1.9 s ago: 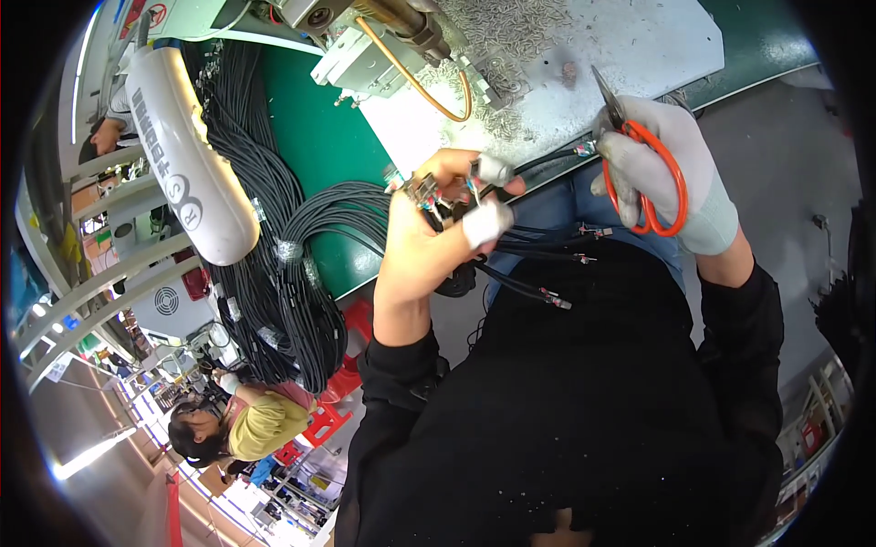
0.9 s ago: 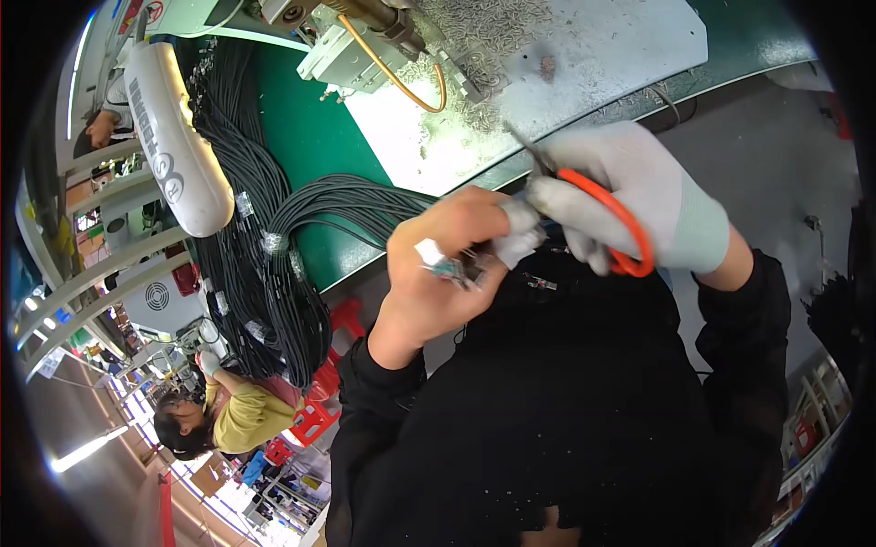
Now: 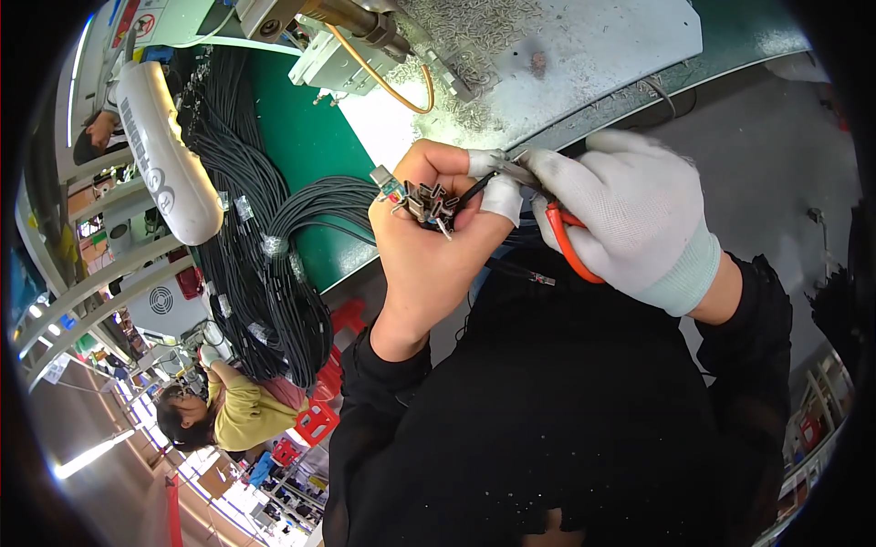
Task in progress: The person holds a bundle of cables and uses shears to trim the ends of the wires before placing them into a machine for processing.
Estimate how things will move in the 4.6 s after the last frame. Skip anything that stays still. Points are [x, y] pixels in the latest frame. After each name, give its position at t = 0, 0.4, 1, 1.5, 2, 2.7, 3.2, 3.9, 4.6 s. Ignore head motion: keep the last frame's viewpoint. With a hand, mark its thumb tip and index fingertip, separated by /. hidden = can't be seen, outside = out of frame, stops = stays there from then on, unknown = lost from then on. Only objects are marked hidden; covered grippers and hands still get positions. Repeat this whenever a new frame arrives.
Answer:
red-handled shears: [554, 212] [566, 230] [562, 215] [513, 72] [487, 54] [483, 54] [482, 53] [505, 207] [549, 233]
bundle of black cables: [404, 224] [406, 222] [406, 219] [412, 204] [406, 188] [411, 181] [409, 189] [383, 211] [403, 222]
left hand: [499, 188]/[482, 166] [506, 200]/[490, 178] [499, 177]/[482, 162] [409, 91]/[408, 91] [424, 77]/[413, 101] [434, 77]/[419, 103] [430, 81]/[417, 99] [384, 160]/[441, 138] [485, 208]/[479, 197]
right hand: [558, 195]/[554, 170] [541, 243]/[552, 221] [536, 235]/[526, 224] [472, 69]/[499, 91] [446, 60]/[489, 76] [443, 67]/[476, 87] [441, 66]/[471, 87] [491, 173]/[505, 154] [518, 211]/[534, 200]

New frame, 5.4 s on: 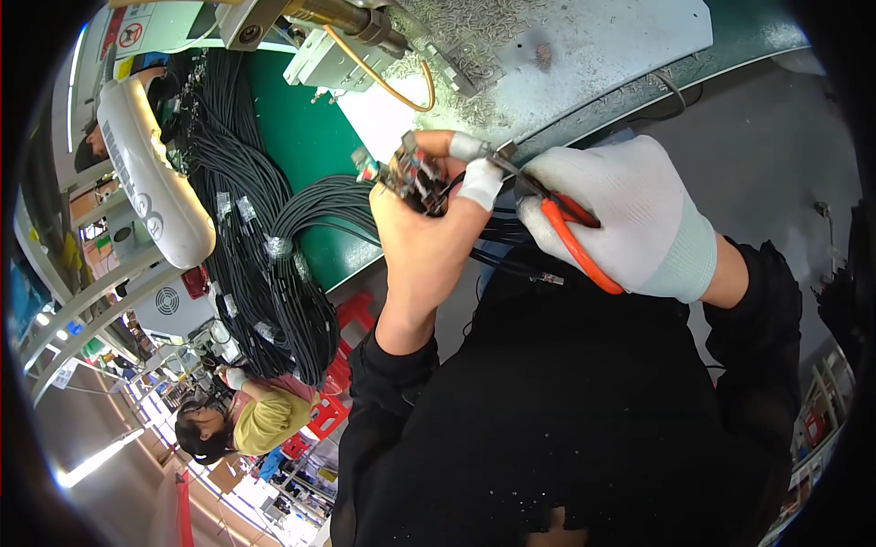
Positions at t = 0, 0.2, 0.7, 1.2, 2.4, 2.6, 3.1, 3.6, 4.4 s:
red-handled shears: [554, 211] [553, 210] [567, 166] [489, 46] [484, 40] [485, 42] [593, 153] [605, 232] [606, 236]
bundle of black cables: [405, 223] [404, 224] [411, 222] [414, 195] [409, 191] [412, 195] [404, 224] stops
left hand: [488, 167]/[470, 160] [490, 165]/[473, 159] [454, 140]/[449, 137] [421, 81]/[415, 82] [418, 78]/[416, 72] [417, 78]/[419, 77] [443, 153]/[448, 140] [489, 223]/[491, 202] [490, 233]/[495, 208]
right hand: [547, 213]/[552, 194] [534, 209]/[545, 190] [535, 167]/[550, 166] [458, 75]/[477, 55] [432, 70]/[456, 65] [443, 61]/[469, 75] [559, 172]/[570, 184] [577, 264]/[595, 270] [584, 278]/[591, 283]

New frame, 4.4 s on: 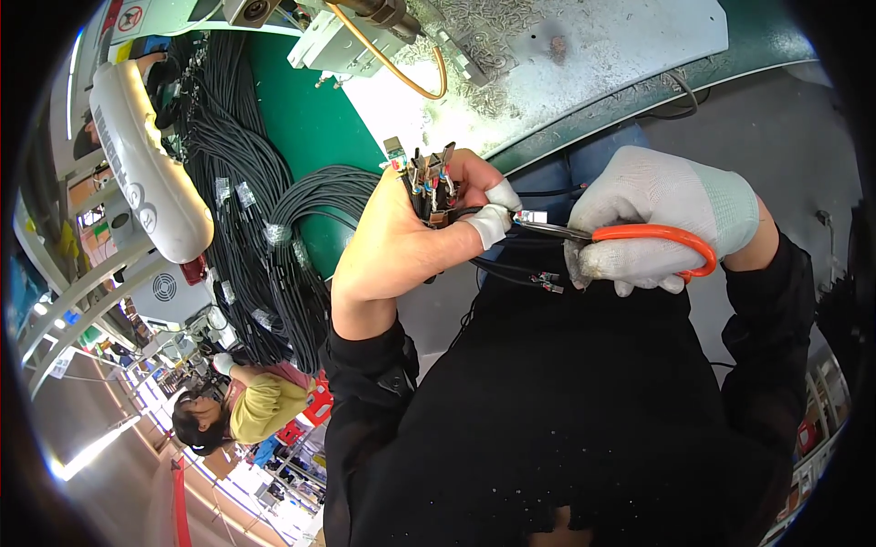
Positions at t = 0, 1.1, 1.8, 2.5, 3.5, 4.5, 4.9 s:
red-handled shears: [616, 235] [513, 190] [625, 189] [570, 169] [585, 185] [499, 27] [497, 24]
bundle of black cables: [405, 219] [393, 214] [431, 215] [412, 213] [423, 213] [413, 190] [415, 187]
left hand: [497, 226]/[503, 201] [441, 167]/[446, 111] [524, 207]/[539, 181] [485, 135]/[467, 110] [515, 146]/[501, 131] [431, 69]/[425, 67] [431, 71]/[422, 78]
right hand: [592, 277]/[598, 282] [480, 182]/[493, 159] [591, 171]/[598, 209] [560, 137]/[559, 108] [553, 185]/[566, 177] [452, 30]/[500, 62] [464, 53]/[485, 41]

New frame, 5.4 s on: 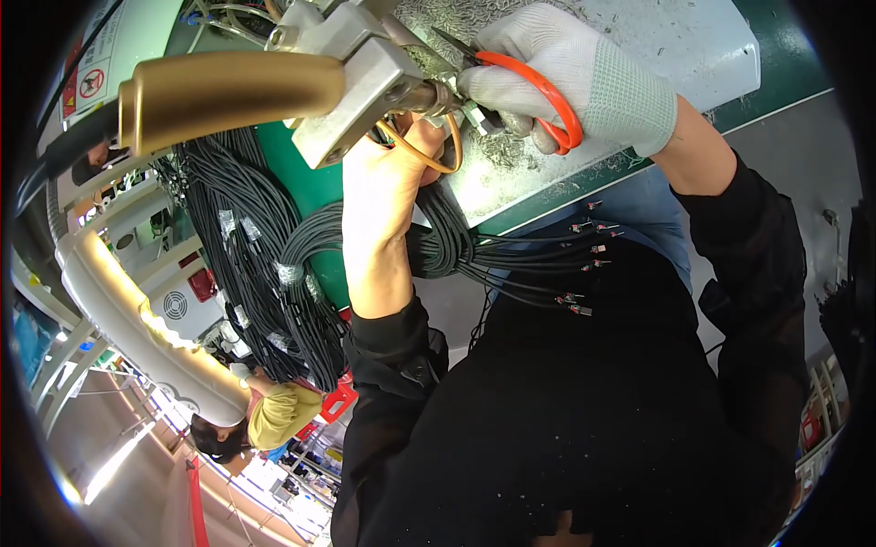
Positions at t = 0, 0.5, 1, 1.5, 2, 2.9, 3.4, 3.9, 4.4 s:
red-handled shears: [515, 75] [529, 80] [557, 231] [608, 224] [566, 253] [566, 255] [589, 126] [523, 68] [521, 74]
bundle of black cables: [431, 246] [434, 253] [404, 281] [393, 300] [406, 291] [416, 284] [433, 263] [425, 238] [425, 238]
single black cable with metal connector: hidden hidden [418, 194] [441, 172] [464, 151] stops
left hand: [434, 114]/[429, 123] [424, 115]/[431, 124] [523, 252]/[514, 228] [540, 232]/[534, 201] [495, 233]/[467, 215] [509, 216]/[480, 199] [429, 149]/[430, 135] [442, 103]/[434, 126] [438, 111]/[437, 129]
right hand: [479, 104]/[507, 92] [486, 89]/[518, 111] [515, 224]/[536, 194] [573, 227]/[553, 205] [564, 223]/[553, 187] [558, 227]/[568, 213] [540, 128]/[562, 144] [468, 73]/[522, 114] [486, 117]/[481, 97]

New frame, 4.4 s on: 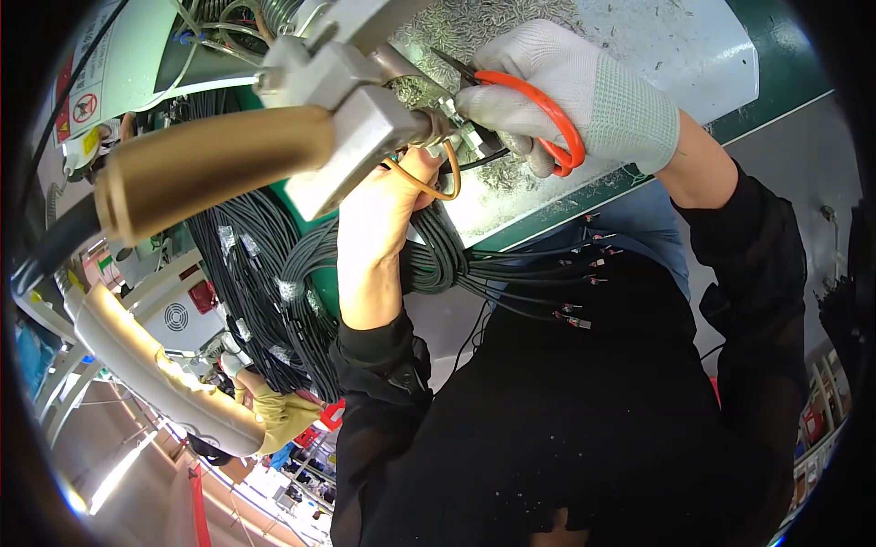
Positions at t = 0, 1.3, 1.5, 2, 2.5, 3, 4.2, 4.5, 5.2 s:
red-handled shears: [517, 93] [582, 315] [537, 289] [626, 286] [585, 254] [588, 275] [583, 175] [527, 116] [517, 90]
bundle of black cables: [424, 257] [409, 315] [409, 311] [437, 313] [430, 306] [426, 306] [435, 282] [429, 263] [430, 258]
left hand: [434, 131]/[433, 148] [456, 288]/[467, 199] [465, 285]/[466, 184] [534, 309]/[545, 299] [493, 252]/[480, 230] [505, 243]/[479, 218] [429, 185]/[434, 182] [437, 130]/[438, 129] [445, 131]/[425, 141]
right hand: [483, 138]/[477, 116] [554, 292]/[545, 267] [523, 280]/[515, 257] [587, 286]/[586, 286] [575, 239]/[588, 218] [576, 244]/[582, 227] [555, 179]/[577, 164] [489, 139]/[507, 114] [498, 136]/[520, 118]

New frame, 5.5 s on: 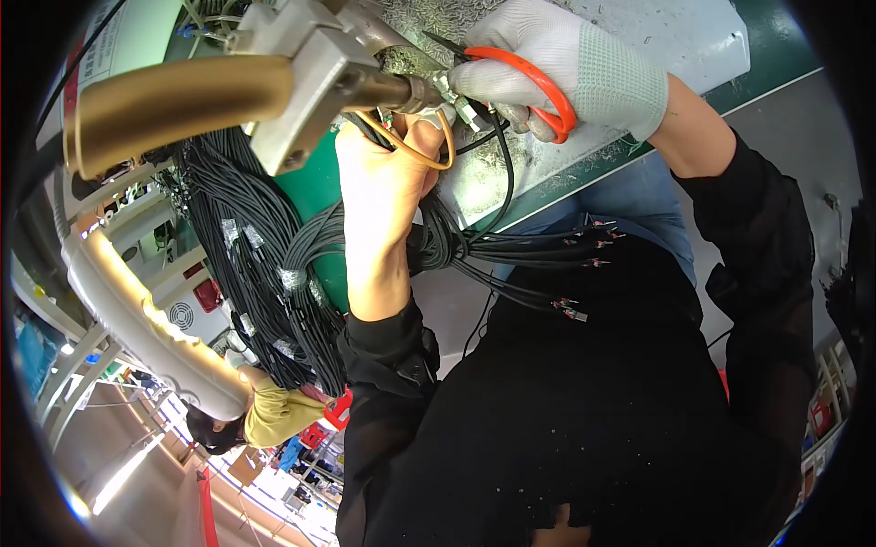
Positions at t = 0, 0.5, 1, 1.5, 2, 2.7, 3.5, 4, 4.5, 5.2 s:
red-handled shears: [506, 68] [637, 147] [612, 216] [613, 232] [560, 245] [579, 245] [575, 242] [547, 241] [537, 231] [530, 236]
bundle of black cables: [430, 239] [419, 276] [440, 294] [438, 296] [429, 296] [434, 290] [423, 277] [418, 264] [410, 275] [412, 279]
left hand: [437, 111]/[430, 139] [451, 256]/[470, 241] [527, 262]/[499, 207] [533, 255]/[496, 217] [502, 262]/[492, 232] [519, 220]/[487, 205] [498, 202]/[478, 190] [467, 204]/[454, 189] [461, 212]/[456, 202] [452, 215]/[452, 210]
right hand: [486, 120]/[511, 92] [576, 158]/[580, 145] [576, 219]/[577, 200] [574, 240]/[581, 239] [541, 243]/[550, 213] [567, 248]/[565, 217] [527, 258]/[548, 241] [537, 224]/[537, 192] [543, 216]/[534, 187] [521, 231]/[518, 197]

